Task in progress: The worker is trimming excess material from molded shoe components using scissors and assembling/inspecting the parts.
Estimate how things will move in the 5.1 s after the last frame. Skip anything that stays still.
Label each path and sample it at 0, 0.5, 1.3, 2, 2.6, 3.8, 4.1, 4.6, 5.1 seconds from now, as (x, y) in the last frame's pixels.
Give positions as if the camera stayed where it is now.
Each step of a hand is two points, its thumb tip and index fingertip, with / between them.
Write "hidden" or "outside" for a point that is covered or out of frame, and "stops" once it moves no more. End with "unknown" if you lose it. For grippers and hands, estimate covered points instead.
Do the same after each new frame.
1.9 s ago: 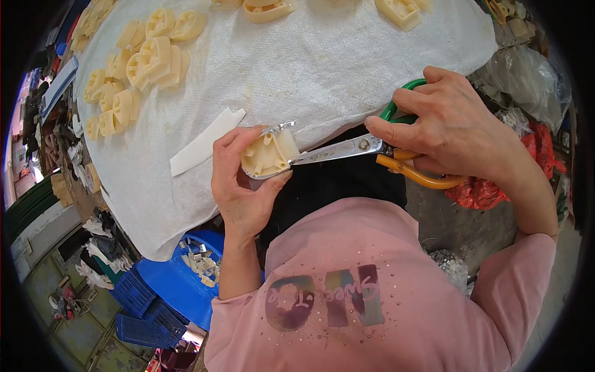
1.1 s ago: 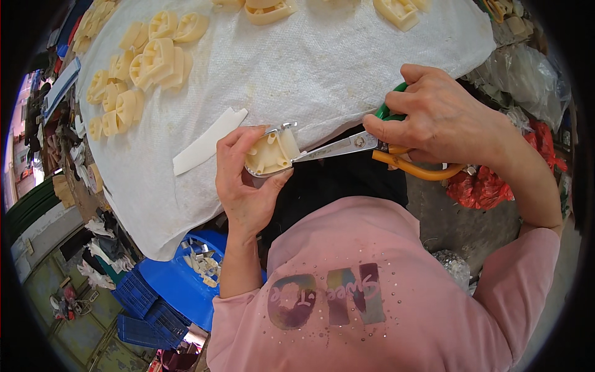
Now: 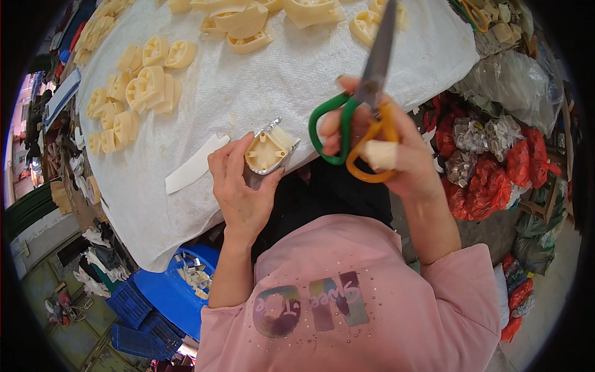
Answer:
scissors with green and orange handles: (368, 97) (339, 82) (352, 94) (320, 61) (309, 75) (359, 77) (322, 65) (307, 66) (309, 63)
silver-wrapped shoe heel: (270, 151) (272, 156) (265, 155) (272, 154) (282, 145) (260, 157) (221, 182) (213, 288) (193, 293)
left hand: (275, 170)/(251, 135) (283, 169)/(260, 135) (276, 170)/(256, 136) (279, 170)/(258, 135) (282, 168)/(263, 133) (252, 198)/(215, 164) (214, 228)/(179, 204) (206, 288)/(192, 302) (208, 219)/(181, 215)
right hand: (369, 138)/(336, 84) (324, 121)/(307, 76) (337, 127)/(315, 81) (304, 99)/(291, 54) (302, 111)/(286, 66) (359, 93)/(354, 52) (333, 96)/(327, 43) (339, 76)/(333, 46) (359, 82)/(347, 57)

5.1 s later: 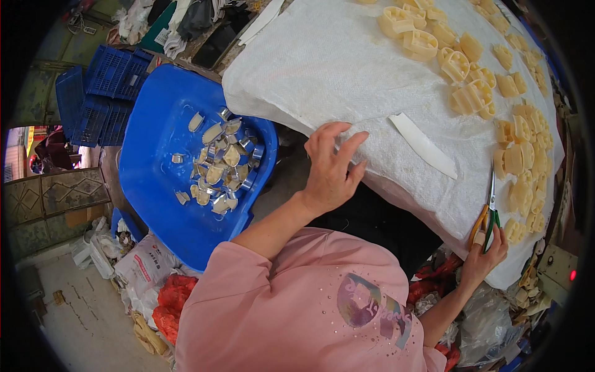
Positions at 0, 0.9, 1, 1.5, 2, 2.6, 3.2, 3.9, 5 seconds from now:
scissors with green and orange handles: (492, 206) (488, 210) (488, 210) (488, 210) (494, 209) (493, 214) (506, 218) (507, 210) (507, 216)
silver-wrapped shoe heel: hidden hidden hidden (209, 160) (223, 135) (440, 209) (437, 207) (437, 205) (438, 202)
left hand: (361, 163)/(363, 135) (367, 163)/(375, 139) (366, 164)/(374, 140) (219, 159)/(198, 159) (232, 153)/(215, 141) (417, 223)/(441, 202) (419, 218)/(441, 198) (419, 216)/(438, 199) (422, 213)/(439, 197)
right hand: (484, 236)/(496, 224) (434, 163)/(431, 151) (433, 164)/(430, 153) (443, 170)/(444, 149) (483, 241)/(497, 234) (478, 234)/(501, 219) (494, 216)/(506, 190) (494, 210)/(504, 184) (500, 223)/(502, 195)

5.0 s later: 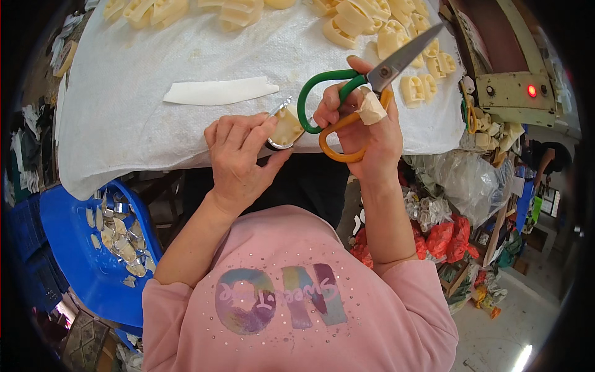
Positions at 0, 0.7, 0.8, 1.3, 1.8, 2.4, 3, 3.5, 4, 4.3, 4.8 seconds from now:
scissors with green and orange handles: (374, 80) (362, 77) (347, 80) (342, 80) stops
silver-wrapped shoe heel: (284, 128) (277, 128) (261, 130) (99, 263) hidden hidden hidden hidden hidden hidden hidden
silver strip with white backing: (221, 92) (221, 92) (221, 92) (221, 92) (218, 86) (236, 111) (240, 107) (227, 101) (225, 105) (231, 117) (228, 121)
cream plastic shoe heel: hidden hidden hidden hidden hidden hidden (440, 65) (307, 119) (341, 134) (279, 145) (278, 143)
left hand: (279, 150)/(275, 124) (275, 147)/(258, 126) (262, 154)/(239, 132) (101, 257)/(89, 268) (196, 150)/(194, 136) (227, 98)/(250, 85) (223, 103)/(247, 85) (210, 100)/(234, 80) (211, 110)/(234, 88) (231, 118)/(262, 96) (229, 127)/(264, 97)
right hand: (366, 95)/(351, 63) (360, 111)/(373, 68) (357, 118)/(363, 76) (312, 119)/(307, 93) (245, 103)/(244, 93) (348, 95)/(364, 68) (428, 68)/(432, 58) (310, 123)/(313, 111) (328, 141)/(352, 113) (284, 139)/(307, 117) (285, 140)/(298, 123)

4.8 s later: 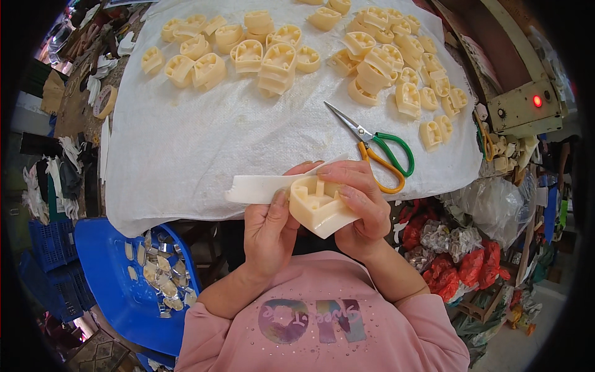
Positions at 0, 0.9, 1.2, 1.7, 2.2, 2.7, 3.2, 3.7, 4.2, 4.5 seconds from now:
silver strip with white backing: (282, 188) (298, 182) (307, 186) (317, 179) (319, 200) (317, 206) (312, 189) (310, 171) (331, 194) (326, 195)
cream plastic shoe heel: (322, 204) (313, 197) (316, 197) (318, 192) (320, 209) (318, 219) (321, 206) (299, 194) (326, 210) (324, 210)
left hand: (282, 192)/(306, 164) (267, 195)/(279, 186) (282, 201)/(288, 192) (298, 210)/(302, 188) (309, 221)/(307, 203) (313, 207)/(304, 211) (313, 218)/(309, 211) (295, 210)/(286, 211) (317, 231)/(320, 229) (318, 230)/(315, 234)
right hand: (326, 199)/(337, 191) (324, 211)/(307, 197) (328, 215)/(309, 203) (324, 208)/(309, 194) (327, 218)/(317, 204) (334, 224)/(331, 216) (325, 216)/(323, 205) (353, 227)/(364, 194) (367, 207)/(351, 196) (351, 216)/(338, 197)

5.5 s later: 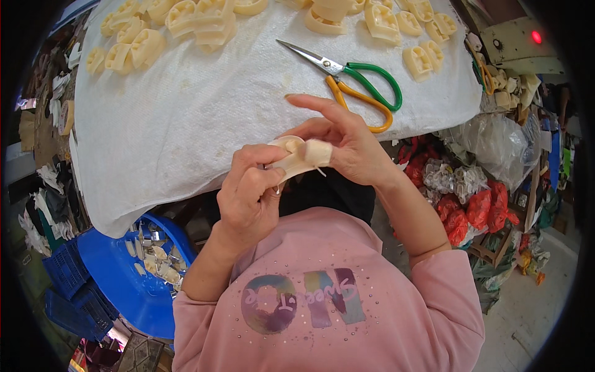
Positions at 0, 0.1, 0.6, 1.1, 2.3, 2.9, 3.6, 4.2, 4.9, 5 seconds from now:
silver strip with white backing: (287, 139) (292, 140) (302, 141) (326, 158) (306, 123) (287, 153) (299, 158) (285, 142) (277, 127) (275, 124)
cream plastic shoe heel: (291, 158) (288, 155) (298, 160) (312, 173) (309, 153) (288, 177) (301, 181) (285, 167) (283, 155) (282, 154)
left hand: (285, 176)/(280, 178) (286, 173)/(276, 171) (291, 168)/(283, 160) (306, 175)/(292, 162) (278, 181)/(286, 118) (273, 153)/(286, 126) (281, 155)/(289, 120) (255, 138)/(277, 121) (280, 169)/(257, 110) (261, 158)/(257, 105)
right hand: (297, 159)/(283, 110) (314, 131)/(307, 87) (311, 156)/(306, 142) (318, 149)/(314, 137) (313, 178)/(323, 98) (291, 201)/(288, 135) (287, 160)/(277, 156) (301, 166)/(278, 132) (303, 163)/(286, 114) (298, 154)/(276, 118)

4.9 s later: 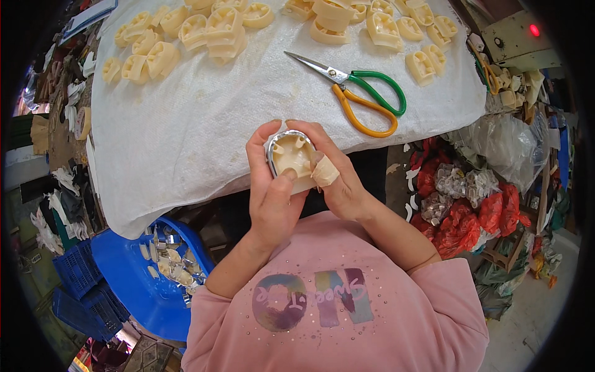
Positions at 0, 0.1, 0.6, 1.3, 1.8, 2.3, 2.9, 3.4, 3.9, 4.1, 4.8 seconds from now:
scissors with green and orange handles: (339, 77) (339, 77) (339, 77) (339, 77) (339, 77) (339, 77) (339, 77) (339, 77) (341, 79) (337, 80) (336, 188)
silver strip with white backing: (285, 133) (285, 130) (320, 139) (325, 137) (318, 124) (318, 122) (304, 151) (282, 142) (249, 146) (244, 151) (237, 158)
cream plastic shoe heel: (292, 159) (291, 158) (298, 152) (312, 167) (306, 156) (307, 152) (305, 177) (305, 134) (273, 142) (269, 148) (262, 150)
left hand: (289, 172)/(268, 118) (272, 161)/(267, 113) (317, 177)/(283, 126) (321, 181)/(294, 148) (319, 166)/(284, 132) (315, 167)/(303, 125) (296, 154)/(297, 165) (305, 166)/(280, 113) (288, 168)/(249, 117) (286, 172)/(256, 120) (274, 165)/(252, 128)
right hand: (310, 166)/(293, 121) (306, 158)/(286, 125) (318, 153)/(313, 122) (332, 134)/(313, 137) (335, 136)/(306, 119) (316, 145)/(306, 113) (312, 169)/(296, 140) (326, 160)/(318, 137) (385, 116)/(370, 88) (381, 115)/(363, 85) (343, 219)/(328, 179)

